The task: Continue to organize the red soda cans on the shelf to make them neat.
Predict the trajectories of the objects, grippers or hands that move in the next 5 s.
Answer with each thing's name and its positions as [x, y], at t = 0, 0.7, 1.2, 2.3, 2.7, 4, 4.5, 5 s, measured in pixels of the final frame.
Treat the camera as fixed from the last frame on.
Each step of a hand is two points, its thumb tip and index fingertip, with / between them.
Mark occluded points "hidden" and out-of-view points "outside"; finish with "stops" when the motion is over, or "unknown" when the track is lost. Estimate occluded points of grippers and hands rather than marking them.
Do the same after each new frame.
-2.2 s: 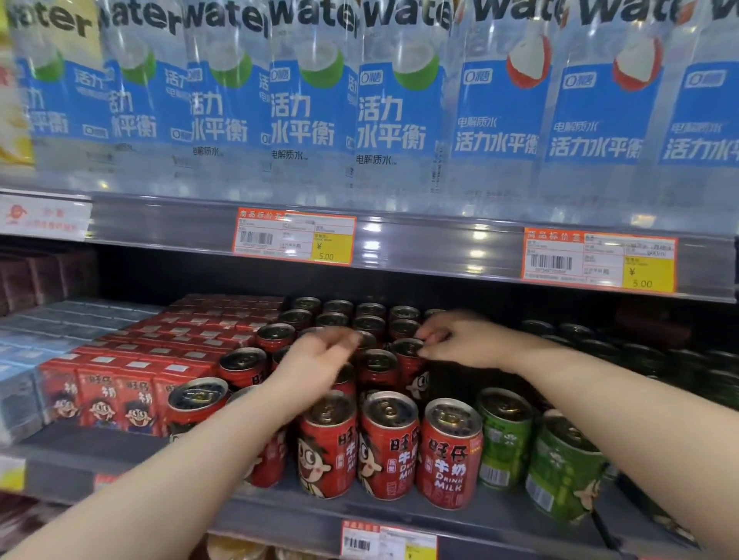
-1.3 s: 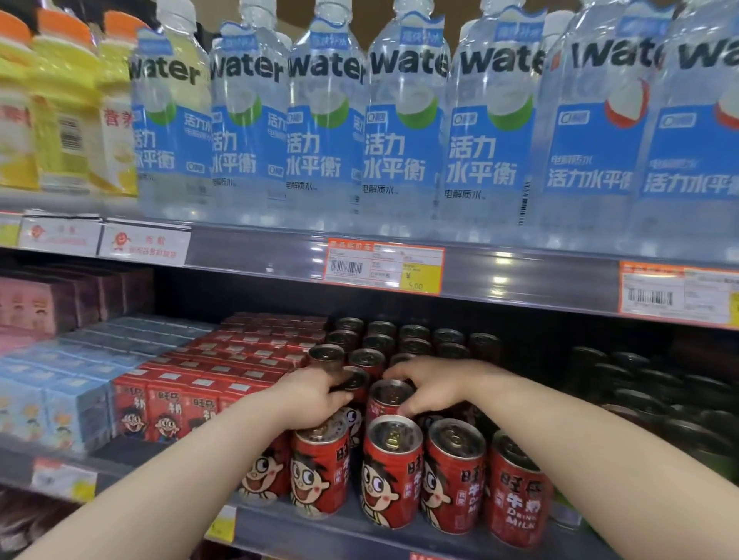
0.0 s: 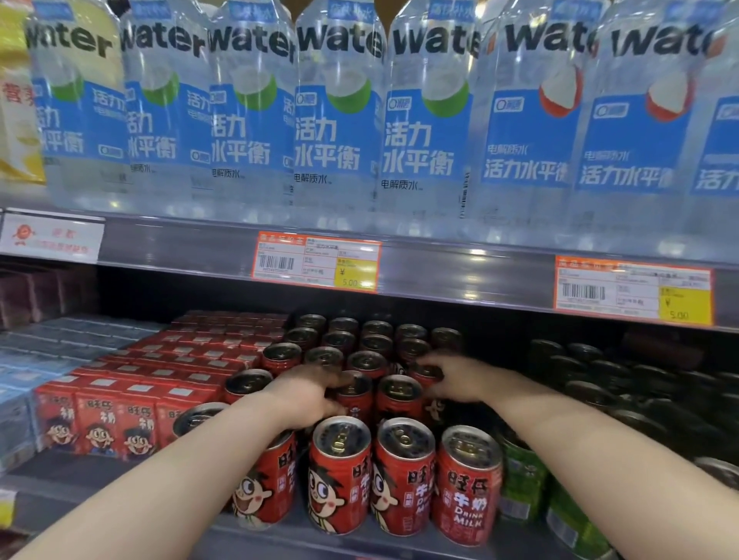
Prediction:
red milk can: [400, 398] [400, 398] [400, 398] [348, 393] hidden hidden hidden hidden
left hand: [352, 406]/[358, 370] [351, 405]/[358, 369] [330, 367]/[336, 346] [231, 486]/[271, 378] [252, 483]/[271, 379] [267, 470]/[288, 379] stops
right hand: [419, 393]/[410, 360] [414, 380]/[394, 363] [420, 372]/[418, 364] [328, 382]/[339, 355] [294, 401]/[297, 373] [300, 365]/[295, 350] [278, 378]/[277, 355] [302, 368]/[303, 359]

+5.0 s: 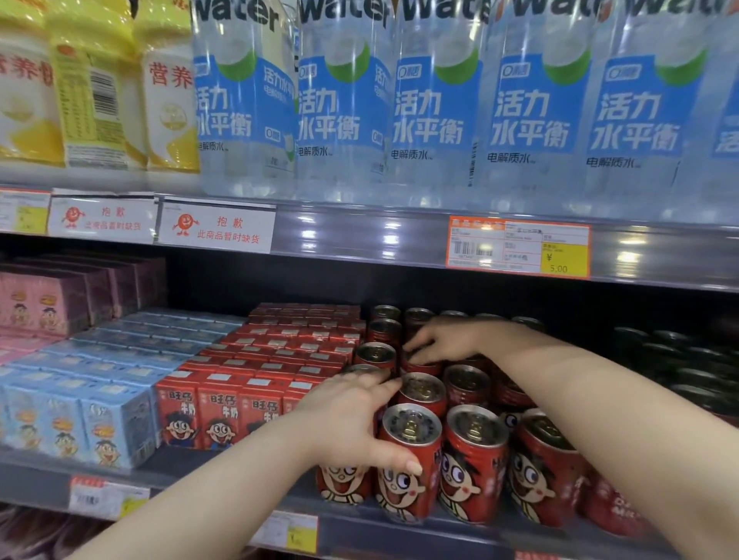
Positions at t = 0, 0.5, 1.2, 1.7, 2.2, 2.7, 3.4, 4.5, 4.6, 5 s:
red milk can: [408, 462] [408, 462] [408, 462] [408, 462] [411, 466] [410, 468] [437, 462] stops
red milk can: [473, 464] [473, 464] [475, 476] [488, 479] [490, 485] [488, 490] [596, 488] stops
red milk can: [545, 468] [545, 468] [549, 473] [559, 488] [560, 511] [560, 511] [553, 484] [545, 497] stops
red milk can: [612, 502] [612, 502] [612, 502] [612, 502] [612, 502] [612, 502] [626, 490] [622, 500] stops
green milk can: [668, 474] [668, 474] [668, 474] [668, 474] hidden hidden hidden [665, 463] [664, 465] [707, 501]
green milk can: [725, 501] [725, 501] [725, 501] [725, 501] [725, 501] [725, 501] [725, 501] [731, 487] [735, 489] outside
left hand: [420, 464]/[405, 372] [420, 467]/[420, 382] [520, 478]/[491, 413] [497, 471]/[517, 390] [434, 467]/[424, 403] [429, 477]/[419, 404] [582, 501]/[577, 420] [715, 467]/[648, 385] [709, 464]/[646, 390] outside/[689, 417]
right hand: [408, 360]/[399, 350] [456, 395]/[435, 370] [541, 468]/[504, 399] [569, 484]/[508, 407] [465, 475]/[457, 404] [475, 471]/[447, 402] [658, 505]/[580, 410] outside/[712, 417] outside/[710, 414] outside/[730, 432]

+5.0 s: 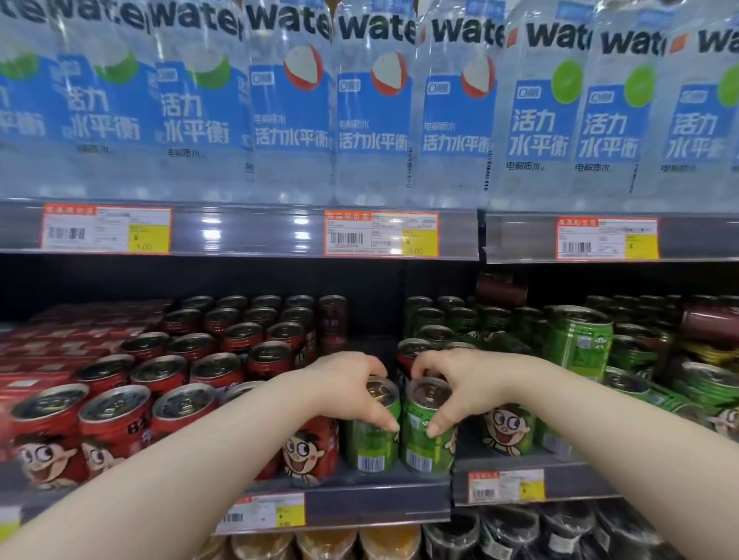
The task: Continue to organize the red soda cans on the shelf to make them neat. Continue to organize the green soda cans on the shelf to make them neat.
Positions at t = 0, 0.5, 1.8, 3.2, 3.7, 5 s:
green milk can: [575, 344] [575, 344] [575, 344] [575, 344] [569, 358] [657, 341]
left hand: [400, 422]/[388, 364] [296, 369]/[290, 344] [215, 374]/[217, 357] [209, 372]/[222, 361] [427, 348]/[417, 327] [560, 402]/[519, 335]
right hand: [423, 429]/[407, 371] [408, 381]/[396, 334] [255, 374]/[257, 342] [255, 367]/[269, 336] [513, 307]/[529, 274] [642, 329]/[680, 275]

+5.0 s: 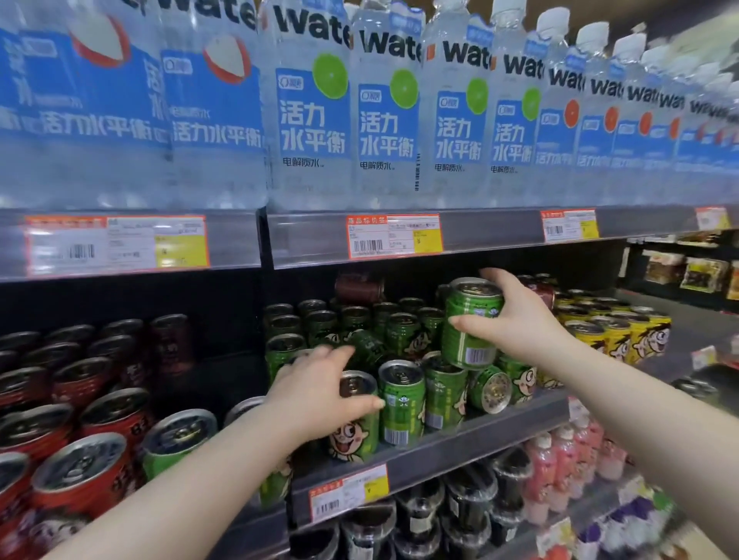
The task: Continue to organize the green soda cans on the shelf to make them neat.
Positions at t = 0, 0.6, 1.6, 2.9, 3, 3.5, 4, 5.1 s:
green milk can: [471, 323] [394, 323] [366, 325] [102, 356] [94, 358] [274, 326] [413, 315] [428, 339]
red milk can: hidden hidden [401, 368] [204, 376] [195, 387] stops
left hand: [387, 399]/[356, 336] [415, 340]/[376, 303] [383, 344]/[346, 307] [154, 374]/[77, 330] [149, 380]/[76, 335] [292, 348]/[250, 311] [386, 331]/[358, 309] [318, 352]/[303, 337]
right hand: [447, 317]/[477, 264] [384, 311]/[376, 275] [425, 372]/[395, 354] [179, 379]/[178, 352] [170, 404]/[168, 370] [266, 291]/[254, 287] [398, 313]/[381, 288] [438, 357]/[408, 326]

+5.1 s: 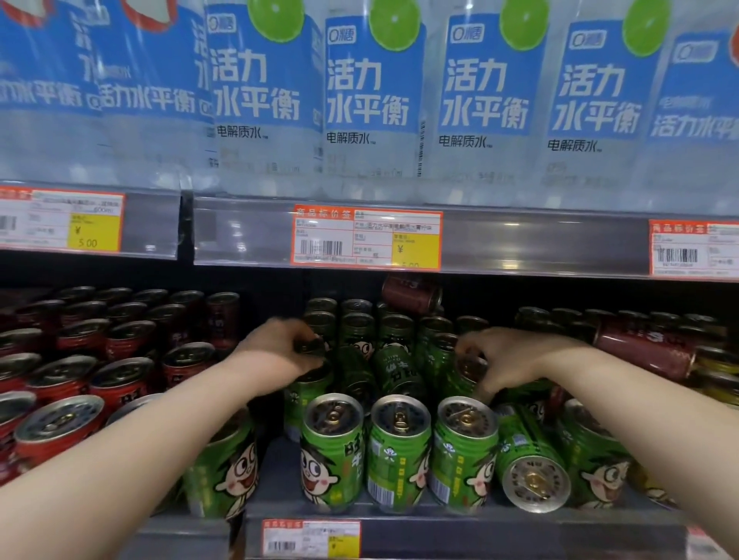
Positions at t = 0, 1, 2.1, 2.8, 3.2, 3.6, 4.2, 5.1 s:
green milk can: [222, 468] [222, 468] [222, 468] [222, 468] [222, 468] [222, 468] [222, 468] [263, 441]
green milk can: [398, 369] [389, 366] [359, 357] [359, 368] [349, 361] [349, 362] hidden hidden
left hand: [322, 360]/[316, 338] [338, 379]/[330, 350] [320, 393]/[323, 357] [321, 392]/[321, 356] [321, 393]/[310, 347] [321, 392]/[312, 346] [291, 376]/[287, 352] [302, 429]/[308, 366]
right hand: [472, 402]/[448, 352] [392, 392]/[377, 348] [358, 389]/[342, 335] [347, 388]/[340, 339] [337, 371]/[335, 330] [392, 373]/[380, 334] [318, 465]/[313, 379] [355, 391]/[367, 362]

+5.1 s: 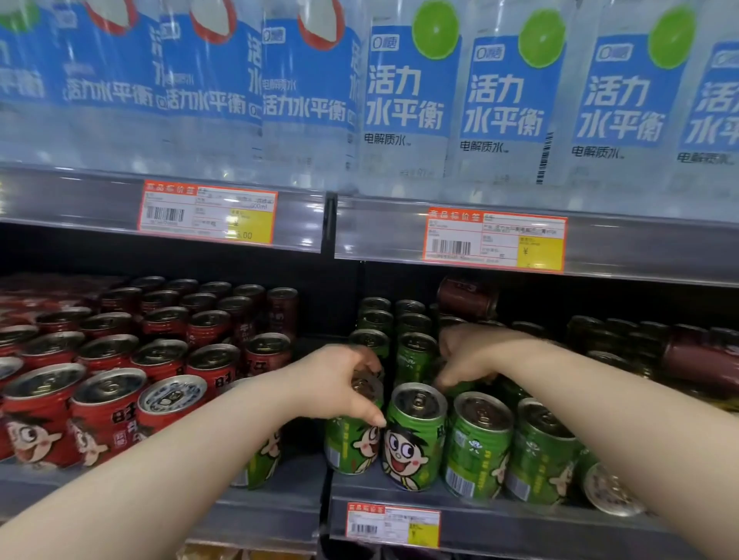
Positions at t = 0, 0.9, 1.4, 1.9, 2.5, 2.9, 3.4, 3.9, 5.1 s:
green milk can: [256, 462] [256, 462] [219, 439] [348, 362] hidden hidden hidden hidden hidden
green milk can: [542, 453] [542, 453] [542, 453] [542, 453] [542, 453] [542, 453] [553, 461] [552, 459] [567, 457]
green milk can: [610, 483] [610, 483] [610, 483] [610, 483] [610, 483] [615, 481] [610, 449] [615, 457] [617, 457]
dark red can: [701, 358] [701, 358] [701, 358] [701, 358] [701, 358] [701, 358] [701, 358] [701, 358] [531, 320]
left hand: [387, 419]/[383, 361] [339, 372]/[340, 332] [228, 357]/[248, 345] [279, 356]/[296, 339] [382, 371]/[396, 349] [521, 423]/[516, 383] [579, 462]/[564, 400] [573, 458]/[557, 397] [576, 370]/[521, 291]
right hand: [430, 387]/[438, 360] [382, 395]/[376, 348] [215, 439]/[250, 362] [346, 365]/[369, 340] [504, 363]/[504, 345] [605, 489]/[578, 413] [594, 394]/[575, 387] [609, 458]/[571, 385] [544, 337]/[541, 299]

